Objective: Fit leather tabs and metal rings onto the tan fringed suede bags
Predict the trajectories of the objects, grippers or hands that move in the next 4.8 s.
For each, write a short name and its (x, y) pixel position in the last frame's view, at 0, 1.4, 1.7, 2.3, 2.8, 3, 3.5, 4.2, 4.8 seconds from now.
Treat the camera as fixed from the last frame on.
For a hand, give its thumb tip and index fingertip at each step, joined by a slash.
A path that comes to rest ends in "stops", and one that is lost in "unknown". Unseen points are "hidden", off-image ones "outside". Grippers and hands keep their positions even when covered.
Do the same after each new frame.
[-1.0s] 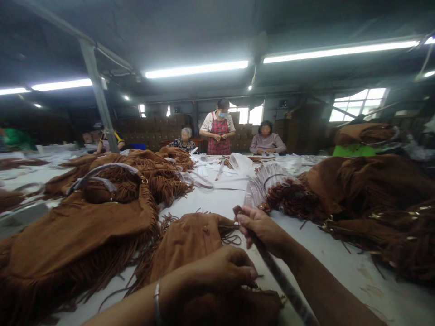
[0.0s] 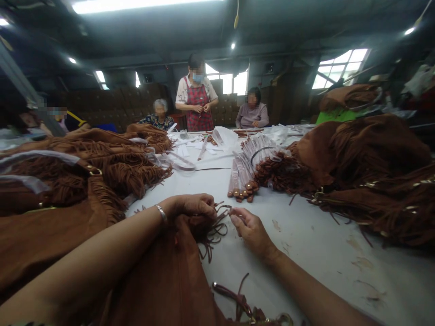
plastic-wrapped brown leather strap: (238, 218) (296, 270) (292, 270) (276, 281) (283, 276) (287, 268) (299, 256) (302, 281) (305, 281)
tan fringed suede bag: (167, 281) outside outside outside outside outside (157, 269) (164, 323) (166, 303)
left hand: (219, 216)/(210, 216) (218, 248)/(210, 240) (218, 248)/(211, 241) (221, 262)/(214, 251) (225, 260)/(216, 254) (225, 274)/(220, 264) (233, 270)/(225, 257) (230, 264)/(218, 257) (224, 258)/(221, 255)
right hand: (231, 215)/(228, 214) (225, 258)/(227, 262) (224, 259)/(228, 261) (223, 253)/(231, 254) (227, 252)/(234, 254) (232, 264)/(234, 261) (237, 253)/(236, 255) (230, 243)/(236, 245) (231, 244)/(236, 246)

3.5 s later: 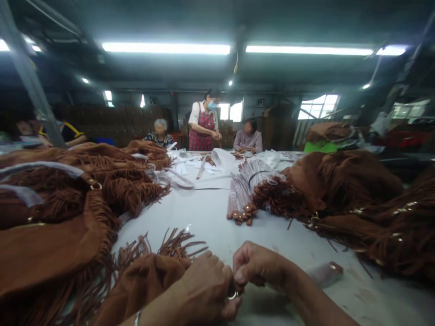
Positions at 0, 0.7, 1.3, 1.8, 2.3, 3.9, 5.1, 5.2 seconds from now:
plastic-wrapped brown leather strap: (302, 281) (309, 310) (311, 310) (322, 308) (253, 273) (261, 253) (258, 257) (259, 258)
tan fringed suede bag: (153, 299) outside outside (163, 318) (157, 284) (169, 285) stops
left hand: (236, 299)/(227, 284) (234, 292)/(220, 284) (226, 285)/(223, 282) (236, 298)/(227, 282) (231, 279)/(230, 274) unknown
right hand: (241, 278)/(239, 281) (233, 267)/(239, 270) (234, 268)/(238, 271) (237, 271)/(239, 275) (238, 256)/(237, 259) (266, 228)/(265, 238) (262, 230)/(256, 245) (262, 229)/(257, 246)

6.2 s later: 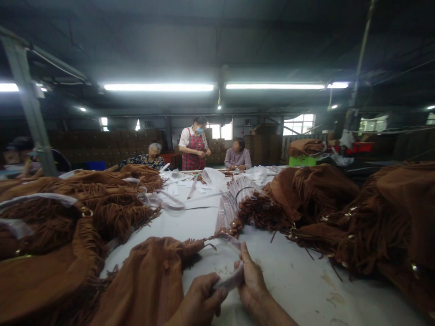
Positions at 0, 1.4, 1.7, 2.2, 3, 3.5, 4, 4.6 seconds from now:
plastic-wrapped brown leather strap: (239, 270) (237, 259) (236, 264) (237, 261) (236, 263) (235, 261) (233, 267) (233, 256)
left hand: (227, 290)/(221, 300) (232, 300)/(221, 310) (227, 297)/(215, 306) (233, 292)/(223, 305) (220, 273)/(223, 301) (231, 294)/(225, 314) outside (229, 293)/(230, 301)
right hand: (243, 241)/(241, 258) (239, 245)/(238, 259) (242, 237)/(244, 240) (235, 243)/(235, 250) (239, 245)/(236, 248) (236, 247)/(235, 252) unknown

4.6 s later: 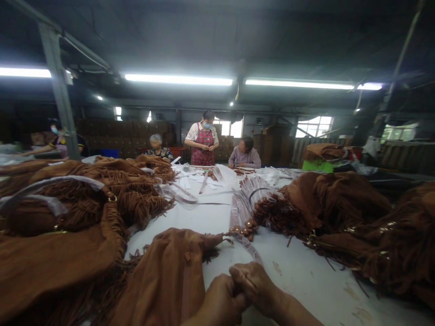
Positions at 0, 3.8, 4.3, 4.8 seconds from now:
plastic-wrapped brown leather strap: (257, 258) hidden hidden (267, 266)

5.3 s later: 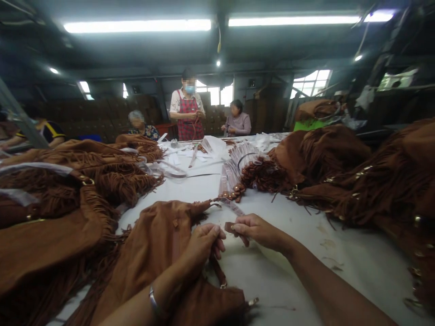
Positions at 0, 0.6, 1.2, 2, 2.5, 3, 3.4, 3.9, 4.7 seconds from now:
plastic-wrapped brown leather strap: (240, 214) (242, 217) (238, 213) (225, 219) (223, 220) (225, 226) (223, 226) (222, 223) (229, 220)
tan fringed suede bag: (160, 263) (165, 297) (161, 275) (155, 263) (162, 245) (162, 250) (156, 274) (155, 271) (154, 271)
left hand: (224, 224)/(224, 238) outside (230, 286)/(224, 273) (210, 255)/(206, 249) (214, 265)/(210, 252) (220, 259)/(220, 255) (220, 261)/(215, 262) (218, 262)/(211, 265) (215, 257)/(209, 264)
right hand: (232, 226)/(239, 237) (231, 228)/(236, 237) (236, 216)/(238, 229) (215, 238)/(221, 244) (211, 240)/(218, 251) (216, 245)/(223, 252) (213, 245)/(221, 244) (212, 247)/(220, 243) (219, 231)/(222, 246)

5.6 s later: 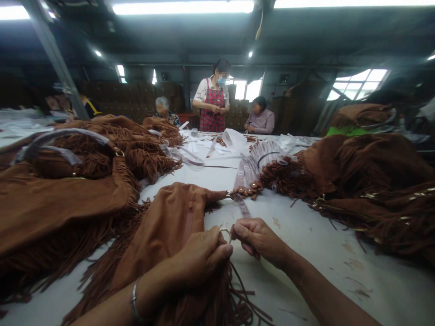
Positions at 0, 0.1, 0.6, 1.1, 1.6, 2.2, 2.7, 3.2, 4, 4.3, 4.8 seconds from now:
plastic-wrapped brown leather strap: (245, 212) (244, 213) (243, 216) (242, 220) (241, 215) (244, 219) (237, 216) (234, 208) (239, 216) (237, 218) (239, 214)
tan fringed suede bag: (170, 244) (168, 244) (169, 246) (165, 247) (166, 248) (167, 246) (161, 243) (161, 241) (164, 241) (160, 245) (164, 243)
left hand: (229, 245)/(223, 250) (230, 246)/(223, 250) (231, 251)/(223, 252) (230, 250)/(221, 252) (230, 253)/(224, 251) (221, 249)/(214, 248) (220, 253)/(213, 249) (217, 247)/(215, 240) (215, 242)/(216, 237) (219, 231)/(215, 233) (214, 245)/(210, 240)
right hand: (234, 224)/(235, 240) (234, 226)/(236, 241) (231, 233)/(236, 248) (228, 243)/(239, 257) (228, 242)/(239, 253) (222, 243)/(230, 252) (217, 241)/(227, 247) (214, 239)/(224, 242) (212, 244)/(224, 251) (217, 237)/(226, 247) (216, 238)/(226, 246)

